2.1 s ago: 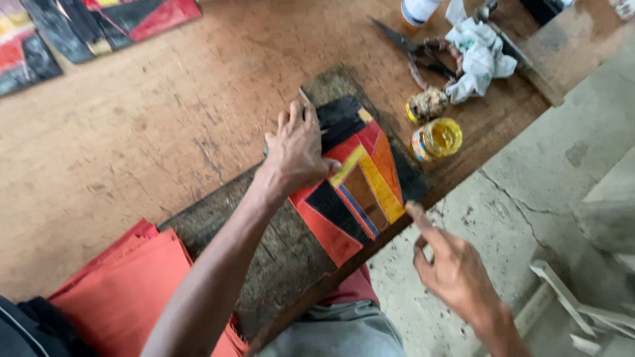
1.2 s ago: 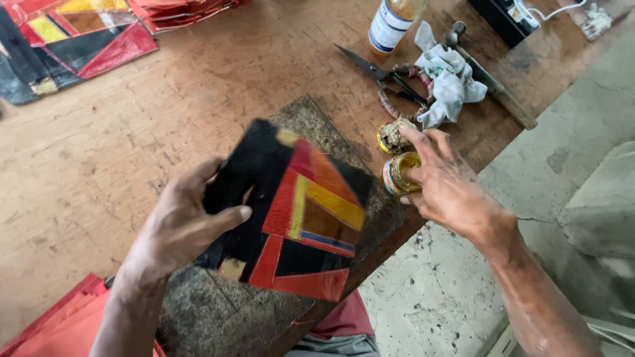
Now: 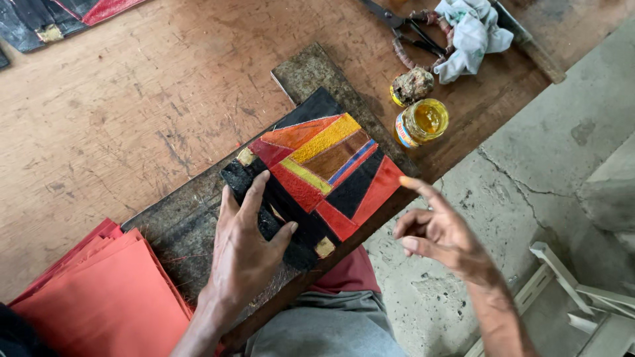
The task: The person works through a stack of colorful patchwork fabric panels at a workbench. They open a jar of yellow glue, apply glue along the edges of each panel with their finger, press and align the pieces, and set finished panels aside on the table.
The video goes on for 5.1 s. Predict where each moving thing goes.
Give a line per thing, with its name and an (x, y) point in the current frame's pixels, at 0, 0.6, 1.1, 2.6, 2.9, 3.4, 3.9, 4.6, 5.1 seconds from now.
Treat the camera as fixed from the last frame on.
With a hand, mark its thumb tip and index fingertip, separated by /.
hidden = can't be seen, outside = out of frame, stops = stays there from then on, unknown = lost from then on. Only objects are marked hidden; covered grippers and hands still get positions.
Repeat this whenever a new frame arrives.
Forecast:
left hand: (294, 228)/(262, 169) (295, 227)/(262, 169) (294, 225)/(258, 169) (292, 182)/(260, 120) (291, 181)/(260, 134) (295, 181)/(262, 129) (291, 177)/(261, 134) (257, 214)/(218, 158) (280, 212)/(253, 176)
right hand: (401, 245)/(400, 182) (358, 279)/(351, 260) (344, 287)/(320, 248) (420, 158)/(421, 137) (437, 170)/(436, 134) (399, 231)/(389, 170) (357, 276)/(341, 212) (339, 284)/(311, 226) (332, 304)/(313, 272)

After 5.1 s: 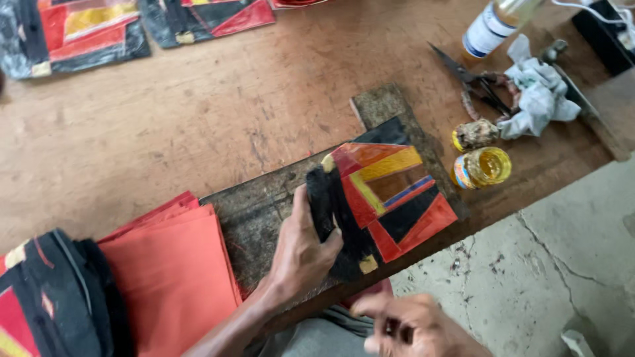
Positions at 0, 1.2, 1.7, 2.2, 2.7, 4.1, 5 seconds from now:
patchwork panel with blue stripe: (377, 196) (294, 66) (356, 51) (359, 48) (347, 45) stops
patchwork panel with yellow and brown triangles: (35, 302) (35, 302) (35, 302) (35, 302) (35, 302) (43, 340) (125, 292)
bunch of patchwork panels with white stripe: hidden hidden hidden hidden hidden (111, 247) (148, 233)
left hand: (335, 233)/(315, 195) (264, 76)/(258, 68) (322, 57)/(314, 49) (334, 79)/(316, 15) (97, 252)/(28, 178) outside (32, 279)/outside
right hand: (369, 335)/(357, 298) (409, 236)/(419, 187) (409, 214)/(421, 171) (394, 205)/(409, 154) (242, 251)/(247, 176) (62, 330)/(71, 218) (146, 241)/(131, 167)

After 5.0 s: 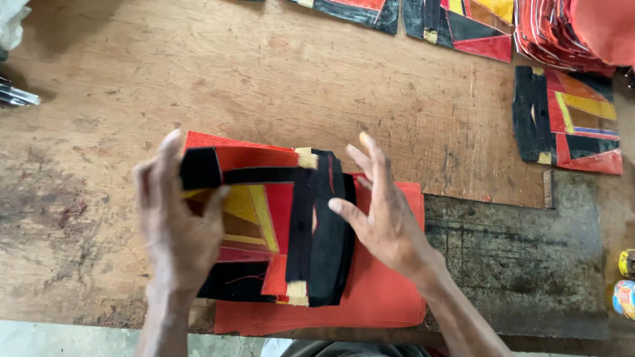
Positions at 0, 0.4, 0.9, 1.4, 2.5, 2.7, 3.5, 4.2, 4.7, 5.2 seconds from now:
patchwork panel with yellow and brown triangles: (260, 226) (317, 200) (250, 223) (256, 224) (398, 231) (402, 230) (537, 265) (569, 270) (576, 275) (579, 275)
bunch of patchwork panels with white stripe: (345, 198) (267, 282) (267, 282) (270, 222) (391, 220) (391, 220) (356, 215) stops
left hand: (232, 182)/(176, 131) (235, 200)/(231, 169) (191, 203)/(173, 182) (217, 218)/(169, 190) (370, 227)/(347, 159) (369, 230)/(352, 168) (510, 227)/(525, 192) (510, 247)/(521, 221) (506, 272)/(529, 227) (506, 272)/(533, 223)
right hand: (331, 201)/(366, 134) (415, 176)/(451, 129) (409, 182)/(428, 143) (331, 235)/(376, 164) (479, 281)/(535, 243) (494, 277)/(548, 243) outside (608, 336)/(618, 309) (629, 331)/outside outside

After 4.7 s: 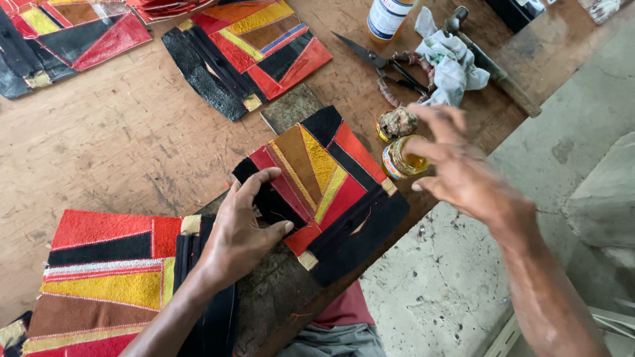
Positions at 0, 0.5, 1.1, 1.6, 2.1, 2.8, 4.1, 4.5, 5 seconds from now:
small jar of yellow glue: (406, 158) (406, 158) (406, 158) (406, 158) (406, 158) (406, 158) (406, 158) (412, 159) (409, 176)
left hand: (291, 225)/(280, 171) (291, 226)/(270, 171) (289, 223)/(269, 169) (288, 225)/(267, 170) (297, 229)/(267, 170) (335, 209)/(329, 153) (331, 212)/(329, 155) (330, 206)/(317, 133) (398, 188)/(411, 150)
right hand: (410, 185)/(402, 158) (512, 253)/(556, 194) (407, 275)/(397, 251) (380, 304)/(362, 274) (353, 313)/(330, 268) (398, 268)/(385, 210) (404, 191)/(411, 168) (414, 192)/(406, 168) (428, 193)/(426, 186)

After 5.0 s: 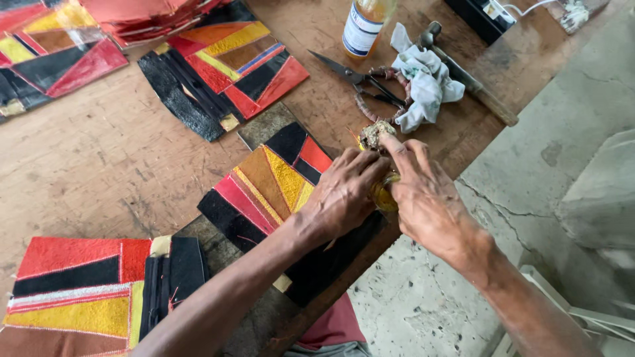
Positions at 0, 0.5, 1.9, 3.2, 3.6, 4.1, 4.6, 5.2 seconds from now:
patchwork panel with yellow and brown triangles: (290, 208) (290, 208) (288, 211) (290, 212) (290, 211) (326, 235) (282, 237) (283, 238)
small jar of yellow glue: (387, 190) (381, 169) stops
left hand: (377, 202)/(387, 164) (382, 195)/(378, 152) (297, 224)/(313, 185) (300, 203)/(338, 167) (310, 193)/(338, 168) (301, 211)/(328, 202) (261, 191)/(257, 180) (380, 190)/(376, 139)
right hand: (408, 206)/(405, 199) (425, 208)/(406, 189) (332, 334)/(303, 275) (388, 265)/(359, 218) (391, 267)/(383, 206) (432, 240)/(433, 188) (386, 196)/(373, 168) (393, 190)/(370, 151)

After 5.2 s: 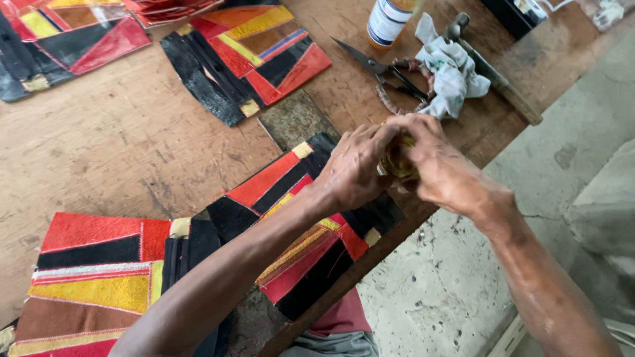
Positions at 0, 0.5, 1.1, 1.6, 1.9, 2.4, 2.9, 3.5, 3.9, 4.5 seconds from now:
small jar of yellow glue: (399, 159) (398, 160) (398, 160) (398, 160) (398, 160) (398, 160) (398, 160) (398, 160) (398, 160) (408, 190)
left hand: (400, 183)/(400, 131) (385, 181)/(390, 123) (304, 236)/(311, 179) (305, 233)/(309, 179) (306, 233)/(306, 178) (306, 232)/(306, 178) (305, 238)/(315, 187) (304, 239)/(313, 187) (313, 216)/(309, 177) (400, 189)/(409, 174)
right hand: (412, 184)/(391, 143) (488, 233)/(511, 180) (381, 303)/(371, 245) (338, 345)/(330, 277) (327, 346)/(307, 294) (370, 304)/(365, 269) (395, 274)/(379, 228) (377, 281)/(373, 230) (376, 296)/(369, 263) (431, 214)/(439, 206)

